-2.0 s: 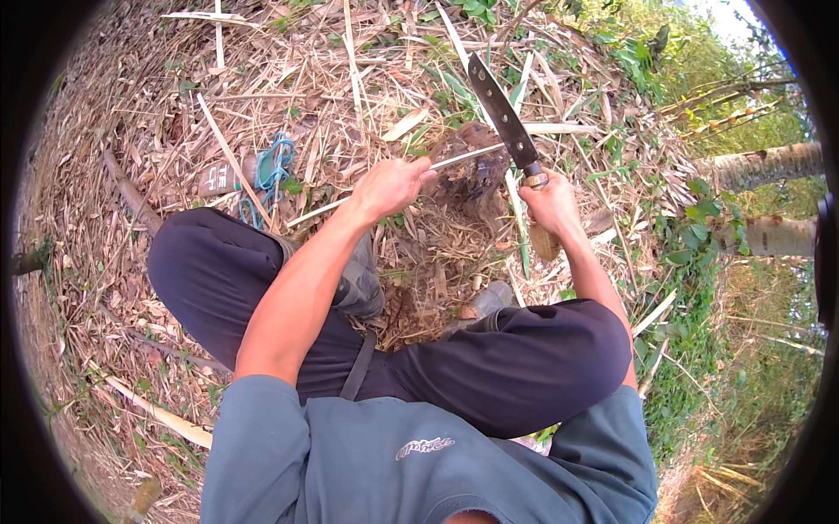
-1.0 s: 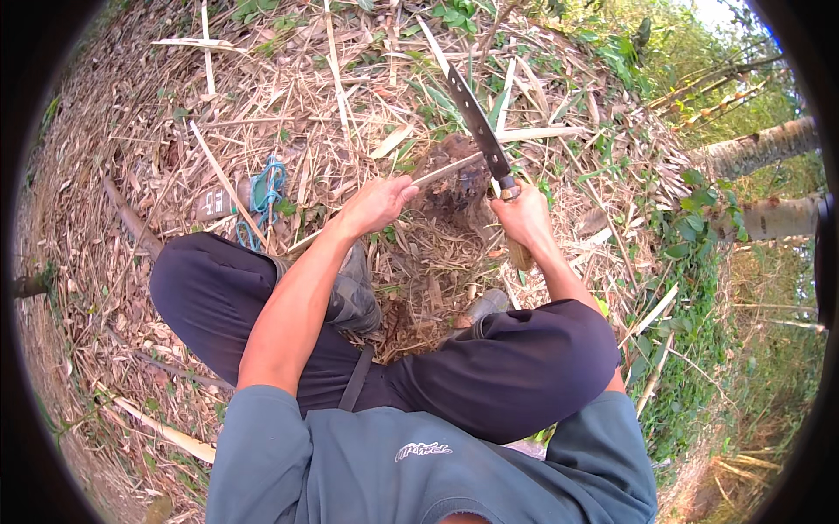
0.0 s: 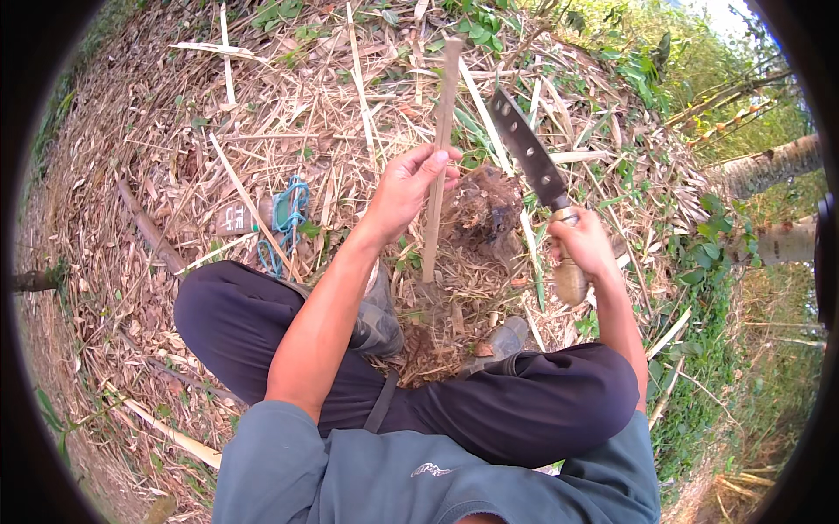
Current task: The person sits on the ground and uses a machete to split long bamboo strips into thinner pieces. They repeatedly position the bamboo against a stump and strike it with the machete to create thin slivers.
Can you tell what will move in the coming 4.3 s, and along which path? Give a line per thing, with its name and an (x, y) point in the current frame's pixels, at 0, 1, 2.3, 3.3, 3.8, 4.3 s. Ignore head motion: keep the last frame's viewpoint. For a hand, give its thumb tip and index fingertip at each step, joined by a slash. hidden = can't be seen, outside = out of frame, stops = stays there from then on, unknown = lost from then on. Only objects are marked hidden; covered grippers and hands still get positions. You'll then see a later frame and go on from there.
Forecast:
machete with perforated blade: (541, 177) (715, 87) (734, 100) (745, 120) (740, 128) (750, 140)
bamboo strip: (440, 157) (550, 148) (577, 165) (563, 168) (552, 170) (553, 171)
left hand: (443, 153)/(457, 156) (560, 173)/(565, 150) (573, 191)/(586, 168) (551, 200)/(554, 187) (536, 192)/(537, 183) (541, 193)/(542, 178)
right hand: (558, 226)/(560, 220) (687, 233)/(701, 202) (706, 255)/(722, 218) (712, 272)/(730, 236) (707, 272)/(720, 240) (718, 268)/(724, 244)

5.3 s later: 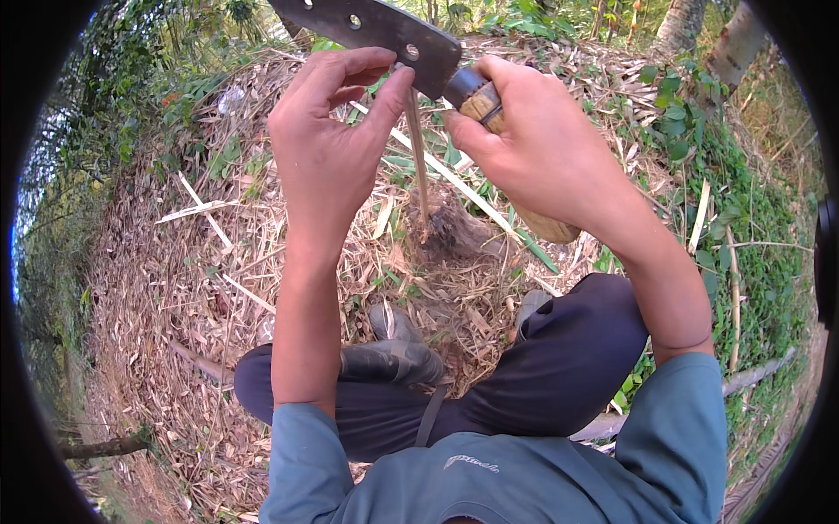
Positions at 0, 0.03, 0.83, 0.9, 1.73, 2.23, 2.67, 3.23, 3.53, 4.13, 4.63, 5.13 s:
machete with perforated blade: (426, 63) (424, 61) (416, 136) (413, 135) (415, 135) (413, 138) (437, 194) (432, 178) (432, 172) (488, 119) (430, 187) (467, 177)
bamboo strip: (418, 151) (418, 149) (402, 144) (399, 144) (404, 146) (397, 146) (372, 172) (338, 195) (346, 211) (310, 172) (380, 264) (393, 283)
left hand: (399, 75)/(386, 54) (401, 75)/(389, 54) (378, 43)/(372, 31) (372, 41)/(370, 31) (377, 34)/(374, 25) (357, 41)/(358, 30) (301, 79)/(301, 65) (246, 133)/(245, 120) (236, 152)/(242, 137) (166, 217)/(171, 198) (348, 314)/(345, 307) (403, 342)/(412, 329)
right hand: (459, 118)/(483, 108) (457, 118)/(480, 107) (433, 166)/(446, 147) (433, 165)/(444, 146) (441, 171)/(446, 152) (439, 177)/(446, 161) (462, 223)/(477, 215) (463, 206)/(465, 184) (461, 200)/(461, 178) (491, 151)/(497, 159) (468, 213)/(475, 207) (526, 201)/(532, 179)

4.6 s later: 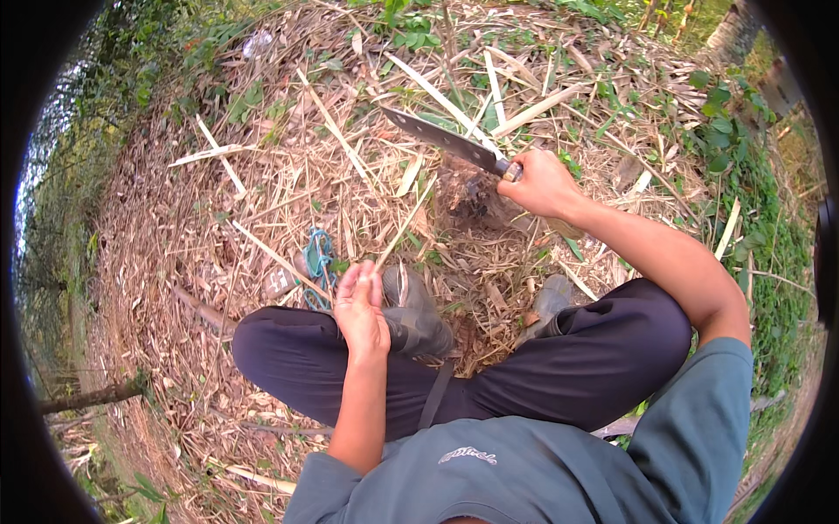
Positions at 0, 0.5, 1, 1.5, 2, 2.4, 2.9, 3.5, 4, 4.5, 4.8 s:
machete with perforated blade: (469, 151) (512, 146) (593, 204) (582, 231) (589, 219) (576, 209) (568, 240) (578, 214) (593, 238) (580, 256) (577, 262)
bamboo strip: (404, 225) (416, 248) (615, 124) (647, 139) (512, 316) (585, 175) (599, 187) (615, 185) (665, 175) (629, 173) (564, 241)
left hand: (363, 275)/(360, 267) (419, 312)/(429, 299) (565, 206)/(566, 229) (573, 230)/(572, 248) (449, 387)/(448, 402) (514, 290)/(515, 305) (524, 299)/(519, 318) (541, 283)/(550, 285) (605, 252)/(598, 268) (562, 286)/(559, 304) (497, 362)/(497, 373)
right hand: (508, 184)/(515, 179) (571, 183)/(581, 160) (645, 246)/(660, 236) (640, 255)/(655, 242) (642, 252)/(655, 250) (634, 245)/(646, 240) (631, 256)/(644, 243) (638, 248)/(650, 242) (648, 265)/(661, 252) (644, 265)/(656, 253) (641, 263)/(653, 252)

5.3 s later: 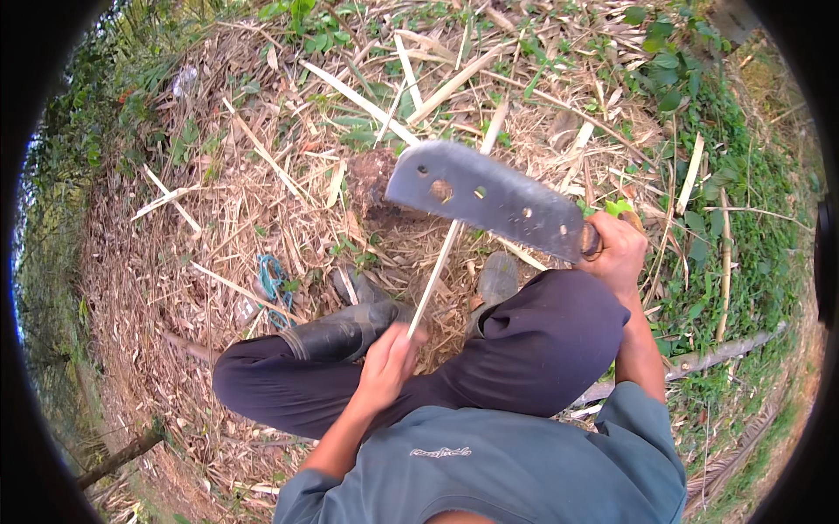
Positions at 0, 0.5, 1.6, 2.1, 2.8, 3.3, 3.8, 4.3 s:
machete with perforated blade: (509, 204) (495, 248) (497, 243) (518, 210) (506, 225) (519, 203) (503, 231) (495, 213)
bamboo strip: (454, 229) (529, 139) (530, 151) (462, 352) (531, 183) (419, 333) (540, 159) (446, 256)
left hand: (406, 334)/(422, 344) (474, 272)/(471, 299) (479, 273)/(481, 288) (392, 426)/(396, 426) (477, 291)/(491, 296) (381, 427)/(396, 426) (490, 267)/(495, 286) (408, 364)/(421, 343)

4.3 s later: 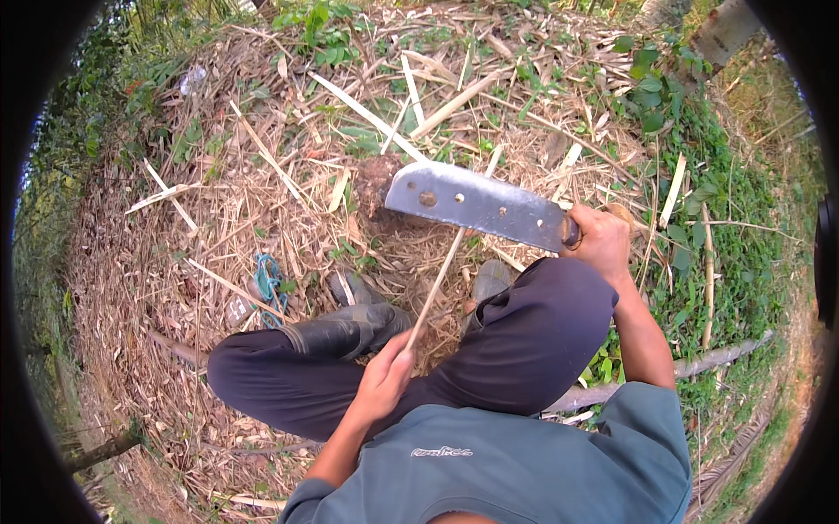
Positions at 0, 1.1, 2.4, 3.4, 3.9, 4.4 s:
machete with perforated blade: (498, 211) (498, 239) (504, 223) (515, 214) (497, 213) (510, 214)
bamboo strip: (452, 249) (438, 316) (460, 314) (478, 290) (523, 142) (514, 226)
left hand: (413, 351)/(425, 334) (395, 412)/(401, 392) (419, 391)/(421, 395) (434, 362)/(438, 374) (486, 234)/(496, 242) (458, 319)/(461, 333)

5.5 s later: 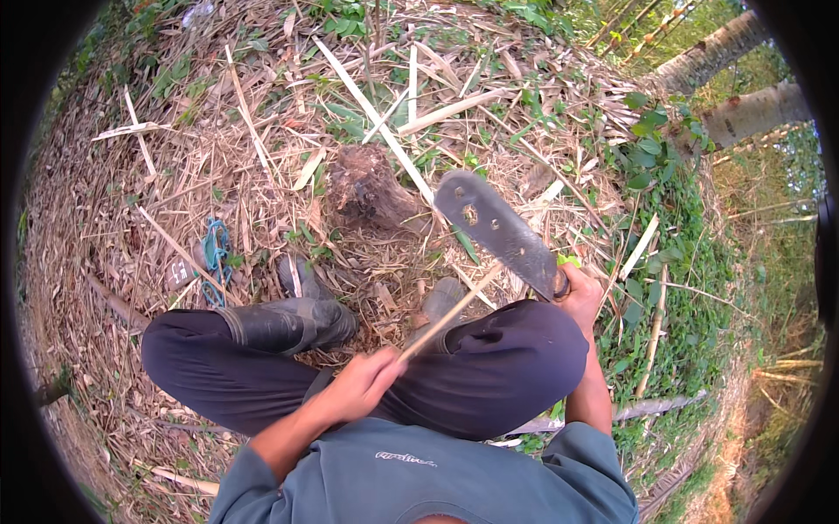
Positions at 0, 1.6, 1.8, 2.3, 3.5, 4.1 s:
machete with perforated blade: (511, 244) (533, 252) (499, 253) (492, 278) (497, 264) (503, 243)
bamboo strip: (448, 316) (406, 348) (481, 216) (549, 211) (538, 214) (461, 245)
left hand: (400, 372)/(401, 374) (346, 402)/(353, 415) (425, 301)/(437, 311) (476, 301)/(484, 291) (474, 291)/(464, 311) (414, 316)/(426, 323)
right hand: (546, 279)/(559, 275) (556, 277)/(569, 279) (554, 266)/(561, 268) (559, 263)/(562, 260) (568, 264)/(570, 261) (564, 267)/(564, 266)

